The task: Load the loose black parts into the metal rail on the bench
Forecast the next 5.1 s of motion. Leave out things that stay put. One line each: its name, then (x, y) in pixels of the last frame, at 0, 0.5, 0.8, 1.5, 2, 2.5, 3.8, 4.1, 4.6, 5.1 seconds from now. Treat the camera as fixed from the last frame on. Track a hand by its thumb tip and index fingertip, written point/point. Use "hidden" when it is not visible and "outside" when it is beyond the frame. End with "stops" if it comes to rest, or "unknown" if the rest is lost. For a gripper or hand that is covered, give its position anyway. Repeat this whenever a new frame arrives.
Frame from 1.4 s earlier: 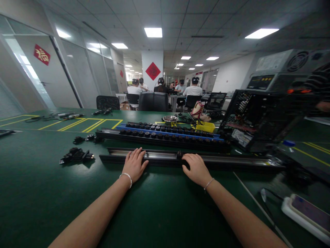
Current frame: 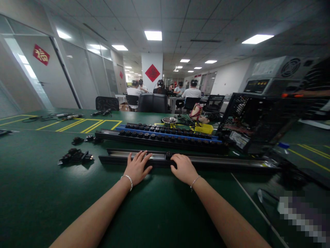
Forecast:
small black socket module: (168, 156) (164, 156) (161, 156) (160, 155) (155, 154) (147, 153) (114, 150) (105, 149) (93, 150) hidden
left hand: (150, 166)/(152, 155) (156, 170)/(158, 154) (167, 170)/(166, 153) (166, 168)/(165, 155) (160, 167)/(160, 155) (154, 165)/(153, 154) (119, 158)/(121, 151) (109, 157)/(112, 150) (97, 155)/(99, 150) unknown
right hand: (173, 165)/(170, 161) (168, 167)/(166, 159) (169, 168)/(164, 158) (170, 169)/(165, 160) stops

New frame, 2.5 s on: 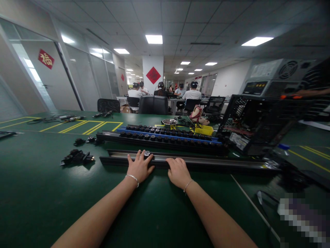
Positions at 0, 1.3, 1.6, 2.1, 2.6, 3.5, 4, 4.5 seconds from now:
small black socket module: (147, 154) (114, 151) (106, 150) (95, 150) hidden hidden (89, 156) (89, 156)
black rail filled with socket modules: (162, 143) (162, 143) (162, 143) (162, 143) (162, 143) (158, 141) (165, 144) (169, 146)
left hand: (154, 166)/(153, 155) (120, 159)/(121, 152) (109, 158)/(113, 152) (98, 156)/(100, 151) unknown

